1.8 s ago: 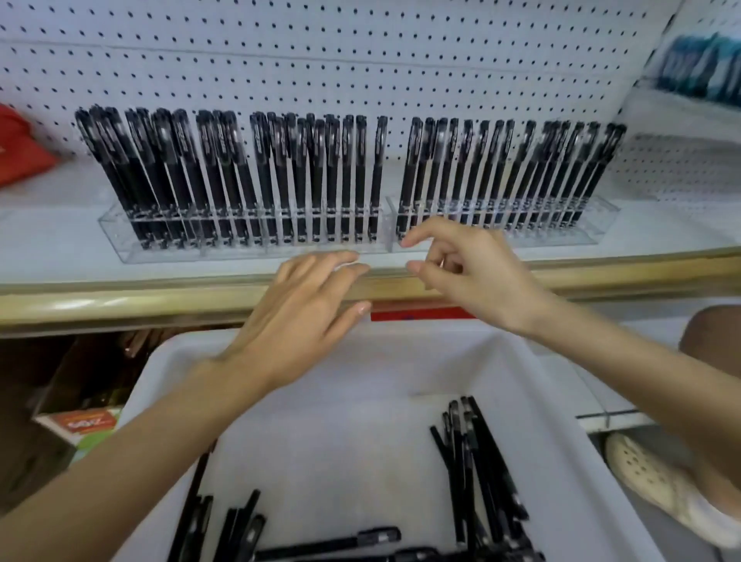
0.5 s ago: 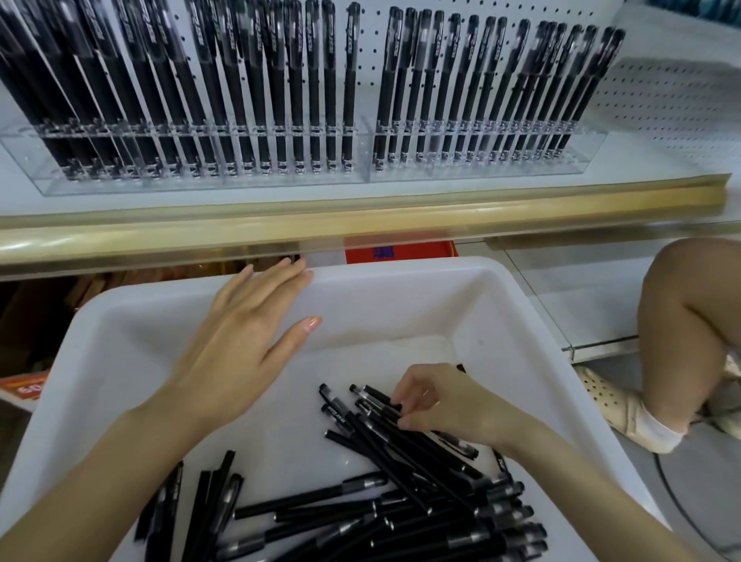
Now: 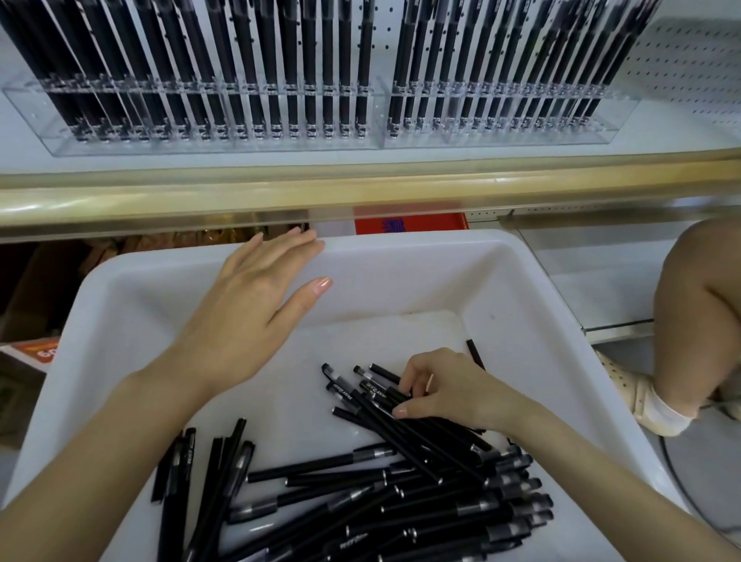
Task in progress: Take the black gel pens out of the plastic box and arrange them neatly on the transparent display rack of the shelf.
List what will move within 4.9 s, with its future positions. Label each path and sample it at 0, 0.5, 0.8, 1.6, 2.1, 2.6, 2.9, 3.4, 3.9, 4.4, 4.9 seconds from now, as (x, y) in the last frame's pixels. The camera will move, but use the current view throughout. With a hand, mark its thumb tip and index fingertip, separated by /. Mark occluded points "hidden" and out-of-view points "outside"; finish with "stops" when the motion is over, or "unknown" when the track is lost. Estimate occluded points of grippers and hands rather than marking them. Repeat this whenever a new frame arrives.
black gel pen: (419, 422) (411, 352) (449, 246) outside (441, 8) (427, 16) (422, 32) (415, 60) stops
left hand: (324, 279)/(327, 237) (317, 260)/(325, 216) (354, 183)/(364, 143) (440, 149)/(428, 48) (432, 159)/(422, 92) (427, 151)/(415, 99) (431, 149)/(426, 70) (427, 145)/(420, 66) (424, 139)/(420, 39) (319, 277)/(318, 227) (319, 280)/(305, 242)
right hand: (386, 412)/(400, 396) (401, 340)/(400, 301) (445, 219)/(455, 105) outside outside outside outside outside (458, 9)/outside (362, 371)/(359, 345) (342, 428)/(362, 389)

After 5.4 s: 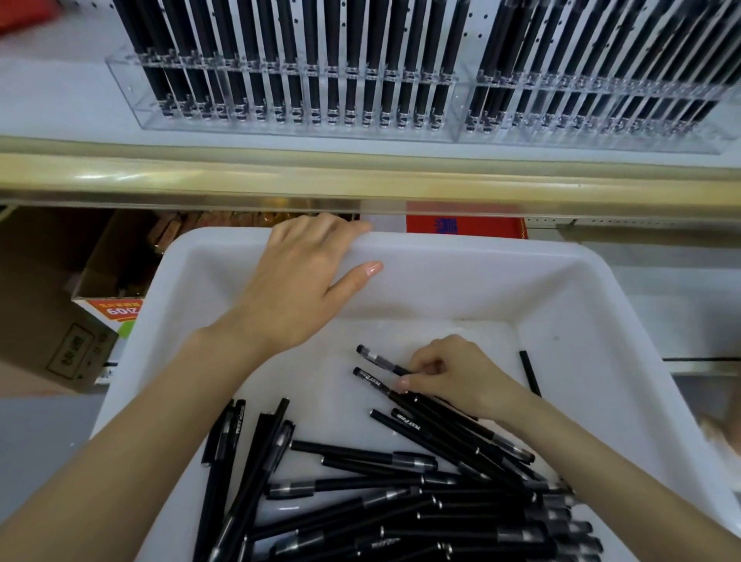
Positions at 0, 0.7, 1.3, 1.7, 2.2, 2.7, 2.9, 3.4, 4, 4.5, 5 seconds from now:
black gel pen: (426, 389) (579, 193) outside outside (567, 15) (568, 21) (569, 19) (565, 9) hidden hidden hidden
black gel pen: (411, 410) (411, 410) (411, 410) (411, 410) (411, 410) (411, 410) (411, 410) (411, 410) (411, 410) (402, 433) (405, 409)
left hand: (376, 258)/(364, 228) (445, 150)/(436, 103) (538, 116)/(520, 48) (549, 122)/(529, 47) (543, 126)/(527, 46) (541, 130)/(525, 44) (534, 137)/(527, 39) (460, 249)/(451, 160) outside/(338, 506) outside/(341, 519) (357, 522)/(354, 456)
right hand: (393, 380)/(411, 390) (562, 188)/(590, 73) outside outside outside outside outside (486, 200)/(487, 153) (419, 495)/(416, 442) (415, 550)/(409, 493) (428, 421)/(427, 420)

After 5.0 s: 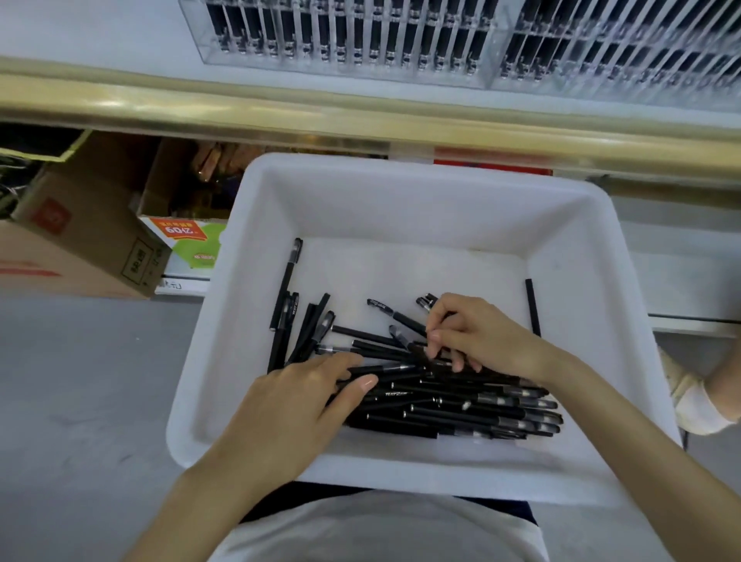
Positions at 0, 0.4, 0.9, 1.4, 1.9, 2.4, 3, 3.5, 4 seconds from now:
black gel pen: (415, 326) (419, 242) (630, 42) outside outside outside outside stops
left hand: (375, 378)/(373, 349) (389, 180)/(406, 180) outside (564, 56)/(537, 21) (570, 53)/(550, 2) (555, 67)/(551, 2) (546, 106)/outside (373, 402)/(366, 328) (377, 397)/(370, 347)
right hand: (432, 334)/(432, 333) (460, 266)/(453, 251) (617, 53)/(663, 10) outside outside outside outside (434, 405)/(432, 358) (443, 414)/(454, 389)

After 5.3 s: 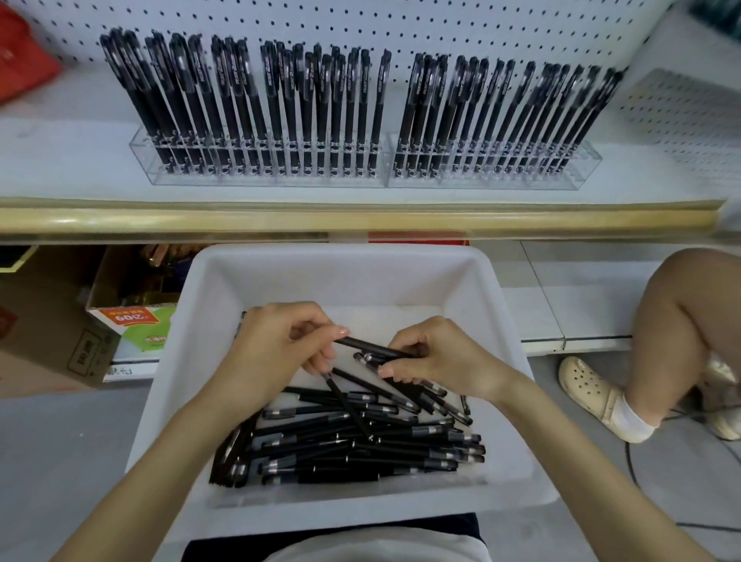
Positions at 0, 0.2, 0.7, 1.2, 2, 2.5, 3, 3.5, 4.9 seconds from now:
black gel pen: (419, 388) (485, 351) (510, 224) (537, 137) (503, 120) (495, 101) (506, 80) (493, 80) (476, 100)
black gel pen: (380, 350) (365, 302) (390, 160) (360, 153) (389, 138) (388, 148) (392, 142) (382, 134) (433, 153)
left hand: (344, 330)/(340, 343) (312, 282)/(315, 298) (363, 203)/(369, 196) (396, 197)/(402, 193) (409, 166)/(408, 169) (404, 174)/(399, 150) (404, 165)/(399, 142) (398, 157)/(390, 128) (437, 178)/(441, 156)
right hand: (378, 372)/(391, 377) (436, 336)/(445, 343) (487, 193)/(482, 180) (518, 129)/(480, 146) (492, 81)/(500, 40) (483, 75)/(498, 11) (514, 37)/outside (496, 53)/(527, 17) (491, 80)/(485, 65)

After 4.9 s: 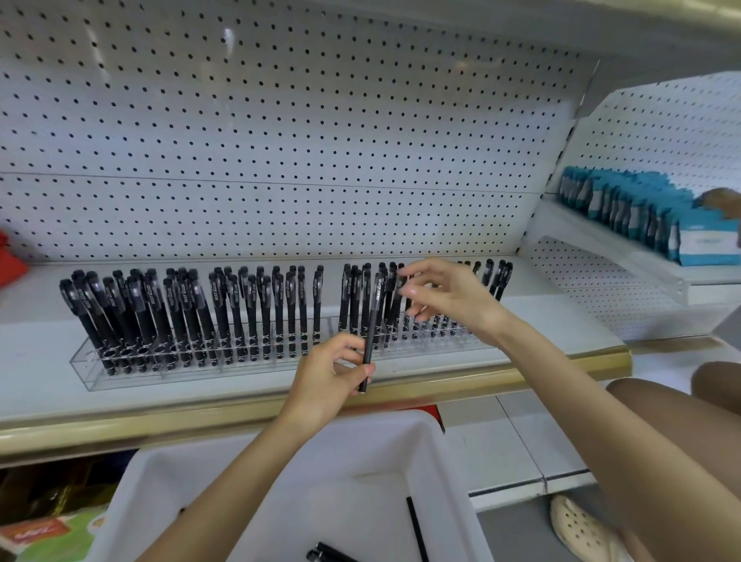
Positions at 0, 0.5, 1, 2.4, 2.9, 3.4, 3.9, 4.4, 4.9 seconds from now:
black gel pen: (370, 333) (434, 283) (418, 292) (410, 299) stops
black gel pen: hidden hidden hidden hidden outside outside (337, 553) (319, 534) (340, 476)
black gel pen: hidden hidden hidden hidden hidden hidden hidden (355, 526) (375, 520)
left hand: (372, 367)/(371, 351) (384, 359)/(375, 314) (382, 382)/(372, 323) (350, 434)/(350, 370) (258, 504)/(259, 437) (257, 506)/(258, 442) (262, 487)/(259, 432) (297, 520)/(292, 530) (306, 501)/(295, 507)
right hand: (403, 291)/(399, 276) (441, 250)/(455, 235) (425, 264)/(438, 257) (379, 387)/(369, 357) outside/(349, 544) outside outside (320, 548)/outside (354, 461)/(352, 454)

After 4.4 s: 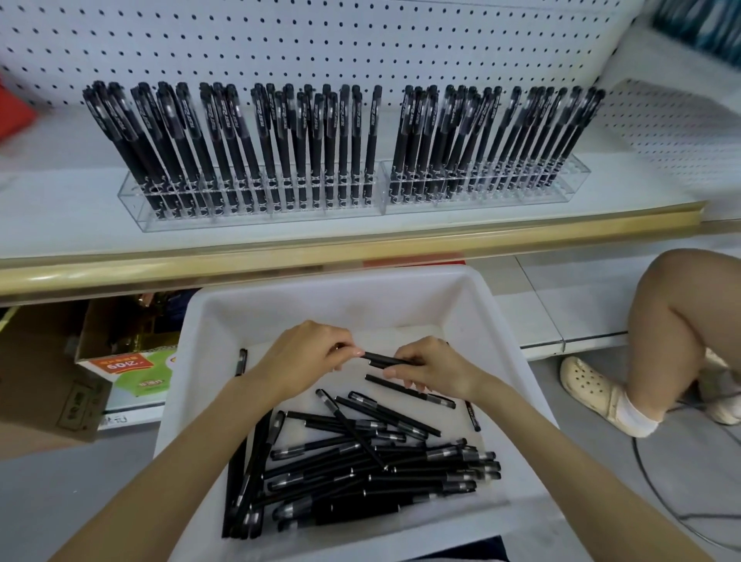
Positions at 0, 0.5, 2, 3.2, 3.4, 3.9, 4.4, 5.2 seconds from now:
black gel pen: (382, 359) (406, 309) (492, 134) (483, 138) (482, 138) (490, 133) (492, 131) (477, 143)
black gel pen: (396, 369) (414, 363) stops
left hand: (362, 348)/(356, 357) (372, 331)/(363, 335) (469, 200)/(449, 161) (455, 201)/(443, 168) (454, 200)/(442, 168) (453, 201)/(441, 168) (453, 201)/(442, 169) (389, 300)/(391, 240)
right hand: (382, 371)/(397, 382) (417, 298)/(414, 293) (490, 120)/(499, 101) (477, 112)/(480, 97) (474, 111)/(480, 99) (473, 102)/(478, 98) (479, 101)/(482, 90) (430, 273)/(420, 238)

